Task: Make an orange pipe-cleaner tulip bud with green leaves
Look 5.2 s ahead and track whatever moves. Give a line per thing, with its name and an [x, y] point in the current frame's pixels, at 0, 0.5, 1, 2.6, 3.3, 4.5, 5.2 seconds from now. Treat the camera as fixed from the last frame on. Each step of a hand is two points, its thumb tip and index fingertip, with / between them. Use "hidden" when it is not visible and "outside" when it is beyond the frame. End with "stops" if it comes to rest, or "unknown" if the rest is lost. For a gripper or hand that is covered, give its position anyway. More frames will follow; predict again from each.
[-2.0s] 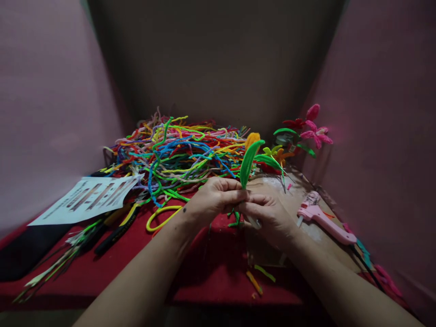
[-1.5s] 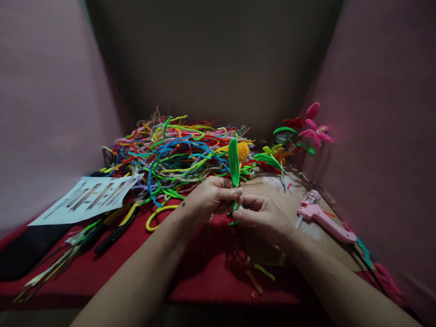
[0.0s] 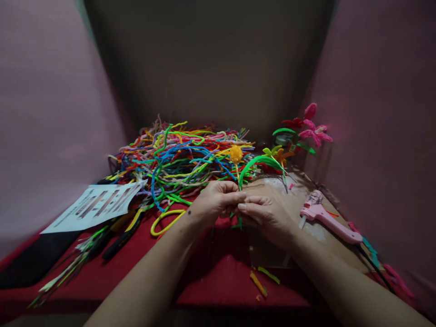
orange pipe-cleaner tulip bud with green leaf: [239, 174] [236, 176] [239, 171] [246, 164] [265, 160] [281, 168] [285, 167]
small white tape roll: [251, 219] [252, 221] [252, 216] hidden [258, 206] [259, 207] [255, 207]
left hand: [249, 193]/[238, 202] [246, 194]/[233, 203] [243, 182]/[238, 197] [246, 189]/[241, 197] [253, 204]/[250, 213] [255, 201]/[246, 207] [242, 186]/[244, 203]

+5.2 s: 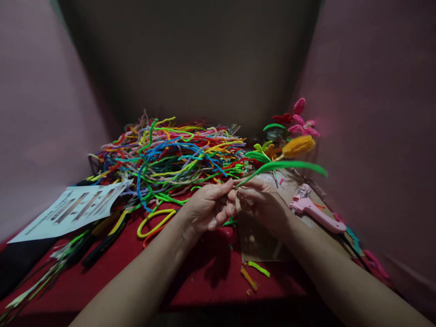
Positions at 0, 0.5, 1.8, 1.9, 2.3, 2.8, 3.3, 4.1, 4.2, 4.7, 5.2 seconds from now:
orange pipe-cleaner tulip bud with green leaf: [275, 162] [269, 161] [262, 160] [261, 161] [260, 163] [260, 164] [264, 160] [262, 162] [264, 162] [264, 165] [272, 169]
small white tape roll: [245, 203] [247, 200] [246, 201] [246, 201] [245, 200] [245, 203] [252, 203] [255, 201] stops
scissors with red and yellow handles: [163, 222] [163, 222] [163, 222] [163, 222] [163, 222] [163, 222] [163, 222] [163, 222] [163, 222] [173, 227] [166, 242]
left hand: [232, 182]/[234, 199] [244, 189]/[239, 196] [232, 184]/[236, 191] [232, 184]/[235, 192] [237, 186]/[237, 196] [237, 187]/[235, 195] [235, 188]/[238, 193] [208, 178]/[207, 185] [198, 195]/[194, 199] [163, 228]/[168, 225] [186, 246]/[182, 235]
right hand: [239, 191]/[235, 189] [239, 188]/[238, 188] [243, 186]/[238, 187] [242, 186]/[237, 189] [245, 179]/[236, 189] [238, 189]/[238, 187] [242, 187]/[240, 184] [242, 185]/[247, 190] [243, 185]/[247, 189] [245, 185]/[247, 184] [249, 182]/[244, 181]

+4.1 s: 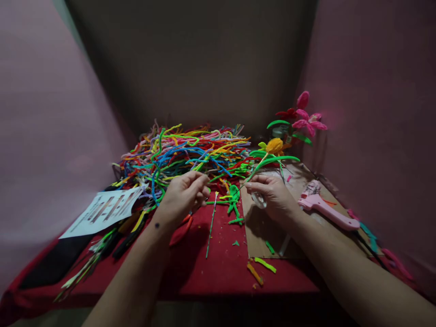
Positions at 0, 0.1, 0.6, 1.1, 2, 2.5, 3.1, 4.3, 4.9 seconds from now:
orange pipe-cleaner tulip bud with green leaf: [264, 161] [265, 161] [266, 164] [274, 167] [265, 168] [260, 168] [270, 166] stops
small white tape roll: [258, 199] [259, 199] [260, 198] [260, 199] [257, 203] [256, 203] [257, 205] [256, 209] [255, 209]
scissors with red and yellow handles: [183, 229] [183, 229] [184, 224] [175, 237] [222, 232] [223, 230] [188, 221] [179, 222] [179, 222]
left hand: [211, 179]/[212, 185] [204, 195]/[201, 199] [176, 226]/[180, 223] [195, 241]/[192, 232] [231, 234]/[231, 231] [229, 229]/[228, 225] [187, 219]/[186, 213] [246, 205]/[247, 207] [244, 209]/[243, 212]
right hand: [245, 184]/[250, 188] [245, 184]/[250, 188] [247, 184]/[250, 182] [252, 181]/[247, 180] [248, 180]/[237, 184] [246, 179]/[233, 185] [247, 176]/[234, 184] [243, 181]/[246, 196] [243, 180]/[236, 189]

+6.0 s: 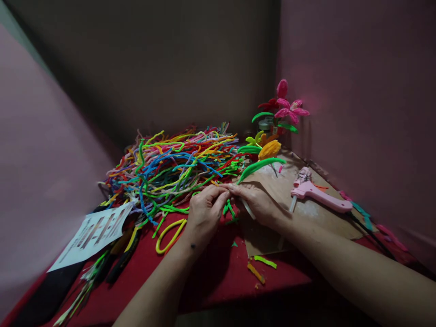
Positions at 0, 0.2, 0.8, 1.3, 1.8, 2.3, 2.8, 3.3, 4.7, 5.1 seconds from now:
orange pipe-cleaner tulip bud with green leaf: [255, 166] [249, 166] [243, 164] [216, 182] [220, 182] [220, 183] [226, 175] [231, 171] [227, 166] [230, 152]
small white tape roll: [248, 209] [248, 210] [250, 206] [245, 226] [242, 222] [245, 225] [246, 221] [247, 217] [248, 211] [255, 202]
left hand: [229, 193]/[233, 197] [228, 199]/[232, 199] [229, 200]/[229, 204] [218, 178]/[220, 193] [215, 181]/[211, 188] [214, 189]/[220, 184] [204, 188]/[211, 188] [197, 179]/[201, 183] [234, 207]/[229, 212] [240, 184]/[235, 189]
right hand: [227, 186]/[225, 193] [226, 187]/[227, 197] [227, 185]/[232, 197] [216, 213]/[221, 223] [220, 206]/[215, 212] [220, 210]/[229, 220] [222, 203]/[227, 214] [223, 195]/[231, 203] [224, 190]/[226, 197] [243, 170]/[238, 182]

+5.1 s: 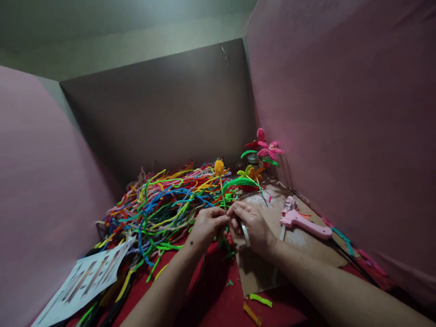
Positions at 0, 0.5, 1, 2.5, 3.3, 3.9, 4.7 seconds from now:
orange pipe-cleaner tulip bud with green leaf: [223, 188] [242, 184] [243, 187] [243, 187] [243, 187] [243, 187] [240, 185]
left hand: [233, 217]/[229, 222] [239, 201]/[240, 202] [248, 239]/[245, 238] [242, 234]/[238, 234] [248, 239]/[248, 243] [245, 241]/[249, 242] [258, 199]/[251, 205]
right hand: [233, 204]/[230, 215] [240, 197]/[234, 206] [237, 202]/[234, 206] [236, 203]/[232, 207] [241, 201]/[238, 204] [266, 179]/[264, 176] [255, 190]/[258, 186]

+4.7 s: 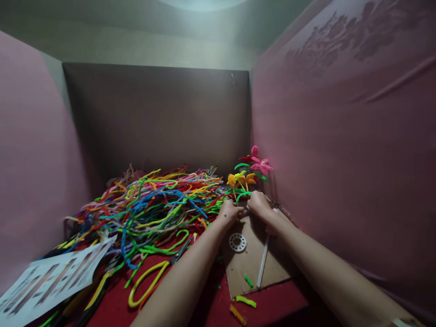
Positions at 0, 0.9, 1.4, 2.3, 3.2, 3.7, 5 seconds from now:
orange pipe-cleaner tulip bud with green leaf: [234, 193] [203, 205] [200, 213] [214, 196] [209, 202] stops
yellow and orange pipe-cleaner flower sprig: [245, 183] [223, 182] [223, 183] [226, 189] [225, 184] [226, 188] [223, 193]
left hand: [249, 208]/[242, 213] [218, 214]/[220, 216] [215, 214]/[218, 216] [219, 215]/[217, 221] stops
right hand: [246, 200]/[248, 197] [221, 212]/[225, 214] [220, 213]/[225, 217] [217, 218]/[222, 221] [219, 215]/[221, 216] [216, 219]/[219, 221] [216, 220]/[224, 221]

